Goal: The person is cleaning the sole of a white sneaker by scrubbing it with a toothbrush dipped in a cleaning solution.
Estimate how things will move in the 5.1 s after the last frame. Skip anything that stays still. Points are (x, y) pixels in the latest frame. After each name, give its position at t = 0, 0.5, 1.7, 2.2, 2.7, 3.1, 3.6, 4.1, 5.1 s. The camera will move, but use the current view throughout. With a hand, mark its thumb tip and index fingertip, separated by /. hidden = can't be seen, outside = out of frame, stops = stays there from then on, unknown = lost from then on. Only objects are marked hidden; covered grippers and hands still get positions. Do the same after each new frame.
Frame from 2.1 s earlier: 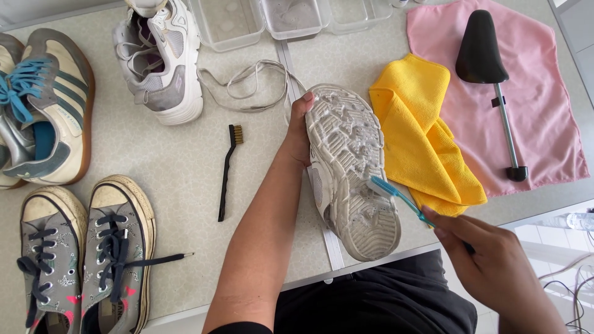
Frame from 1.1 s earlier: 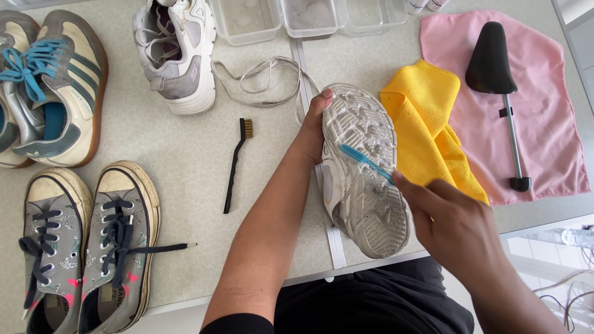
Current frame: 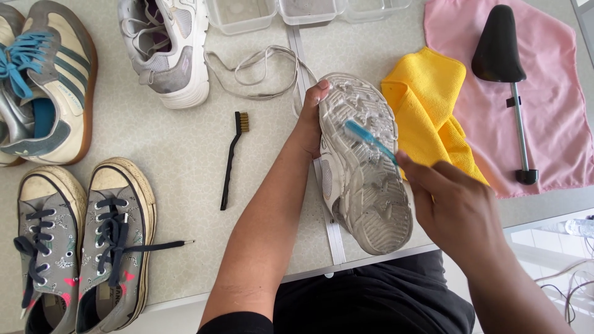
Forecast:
blue toothbrush: (381, 147) (388, 184) (388, 202) (395, 206) (388, 200) (401, 254) (394, 238) (398, 247) (431, 264)
right hand: (413, 174)/(399, 158) (425, 224)/(406, 198) (422, 243)/(406, 214) (433, 245)/(416, 219) (420, 245)/(406, 215) (449, 288)/(426, 263) (436, 270)/(415, 247) (441, 270)/(420, 256) (451, 270)/(446, 263)

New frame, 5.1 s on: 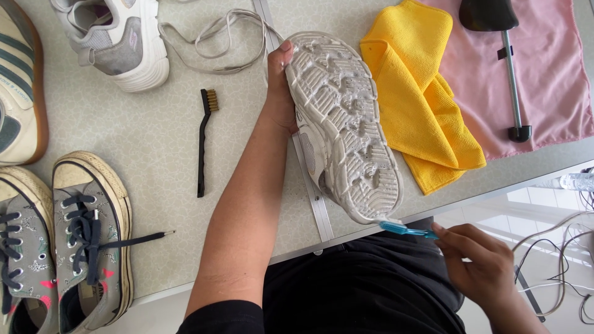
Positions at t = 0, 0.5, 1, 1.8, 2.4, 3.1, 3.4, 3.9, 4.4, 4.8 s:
white sneaker: (343, 126) (343, 127) (339, 128) (339, 128) (334, 126) (331, 128) stops
blue toothbrush: (418, 232) (381, 229) (391, 235) (421, 210) (408, 221) (398, 222) (399, 221) (381, 226) (373, 187) (388, 190)
left hand: (290, 46)/(314, 51) (290, 48)/(312, 52) (288, 48)/(309, 52) (286, 48)/(312, 51) (283, 45)/(314, 51) (281, 42)/(323, 47) (279, 42)/(328, 46) (284, 58)/(327, 54) (286, 53)/(327, 54) (287, 54)/(328, 60)
right hand: (438, 236)/(433, 230) (413, 231)/(404, 224) (421, 230)/(412, 226) (451, 185)/(444, 194) (437, 210)/(433, 208) (429, 212)/(424, 210) (432, 206)/(425, 205) (412, 203)/(405, 207) (403, 155)/(396, 163) (410, 161)/(415, 166)

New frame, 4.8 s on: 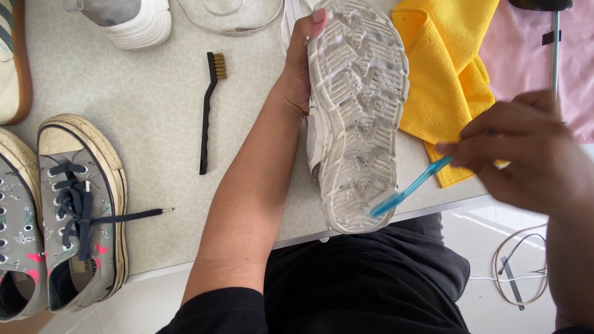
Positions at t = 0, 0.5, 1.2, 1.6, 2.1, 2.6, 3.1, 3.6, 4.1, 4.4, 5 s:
blue toothbrush: (416, 184) (415, 198) (437, 168) (394, 217) (423, 194) (429, 223) (394, 225) (387, 223) (435, 195) (396, 193) (386, 175)
left hand: (319, 16)/(363, 28) (321, 16)/(359, 28) (320, 19)/(354, 27) (321, 16)/(354, 28) (316, 16)/(342, 27) (315, 16)/(342, 27) (316, 15)/(344, 25) (317, 11)/(345, 20) (317, 15)/(346, 22) (315, 17)/(345, 22) (315, 13)/(351, 19)
right hand: (444, 154)/(451, 160) (443, 165)/(441, 172) (463, 136)/(475, 147) (430, 186)/(418, 196) (455, 172)/(452, 171) (467, 205)/(463, 209) (439, 208)/(428, 209) (429, 201)/(421, 206) (469, 176)/(467, 177) (438, 172)/(436, 186) (429, 159)/(424, 163)

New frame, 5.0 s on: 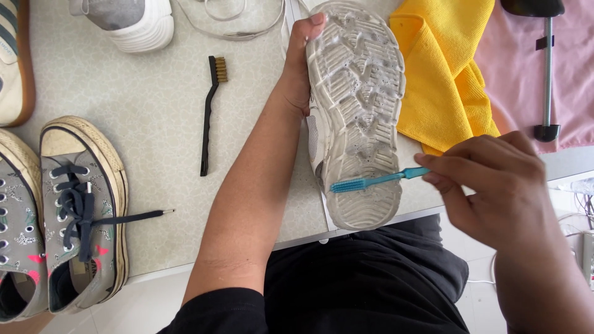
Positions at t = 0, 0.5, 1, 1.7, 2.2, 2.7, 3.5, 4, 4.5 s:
blue toothbrush: (384, 178) (416, 174) (403, 175) (421, 163) (430, 165) (433, 171) (433, 179) (433, 189) (424, 192)
right hand: (426, 162)/(421, 167) (454, 172)/(452, 165) (446, 161)/(446, 169) (463, 138)/(457, 139) (476, 144)/(473, 138) (476, 154)/(473, 147) (474, 177)/(466, 170) (474, 195)/(466, 184) (464, 201)/(456, 189)

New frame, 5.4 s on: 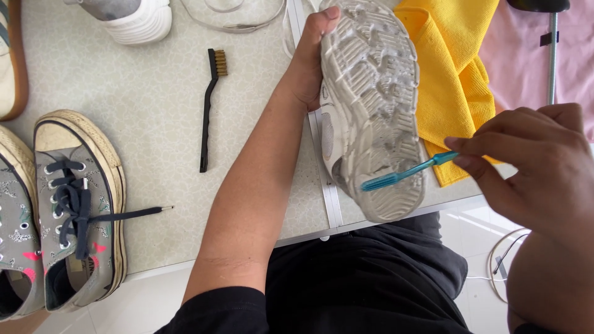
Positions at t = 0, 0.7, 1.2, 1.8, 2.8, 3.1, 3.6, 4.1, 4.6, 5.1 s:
blue toothbrush: (414, 170) (447, 165) (449, 179) (434, 164) (419, 164) (451, 187) (451, 185) (445, 189) (443, 180) (434, 184)
left hand: (332, 10)/(358, 28) (333, 12)/(353, 28) (330, 11)/(363, 26) (329, 12)/(360, 27) (319, 12)/(348, 26) (325, 13)/(359, 27) stops
right hand: (454, 150)/(450, 150) (491, 149)/(485, 141) (493, 173)/(486, 167) (478, 138)/(471, 136) (457, 169)/(452, 163) (479, 195)/(475, 187) (481, 194)/(477, 185) (476, 201)/(471, 189) (481, 185)/(470, 184) (489, 186)/(466, 183)

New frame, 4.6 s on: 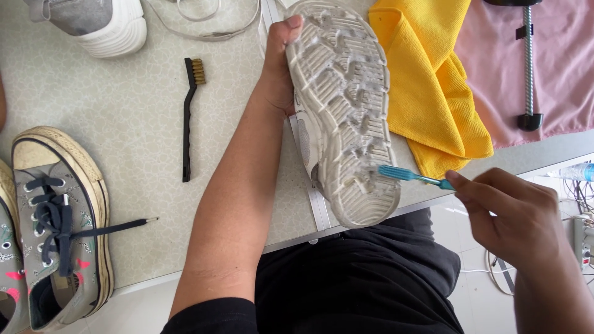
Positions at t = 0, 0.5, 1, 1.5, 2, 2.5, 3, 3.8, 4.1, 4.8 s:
white sneaker: (343, 112) (342, 115) (340, 114) (340, 114) (338, 115) (336, 118) (334, 117) (332, 117) (339, 114) (335, 117)
blue toothbrush: (423, 179) (415, 183) (405, 173) (429, 179) (428, 188) (400, 180) (424, 189) (397, 182) (429, 190) (409, 190)
left hand: (295, 20)/(320, 35) (295, 22)/(321, 34) (289, 22)/(320, 27) (292, 22)/(327, 28) (291, 25)/(327, 29) (292, 19)/(326, 24) (286, 21)/(314, 26) (289, 19)/(310, 25) (288, 24)/(311, 28) (285, 24)/(310, 30)
right hand: (460, 182)/(449, 181) (468, 182)/(445, 181) (445, 178)/(443, 183) (477, 176)/(455, 178) (466, 189)/(452, 187) (444, 180)/(429, 179) (469, 191)/(452, 186) (459, 181)/(429, 180) (476, 188)/(456, 188) (454, 193)/(438, 190)

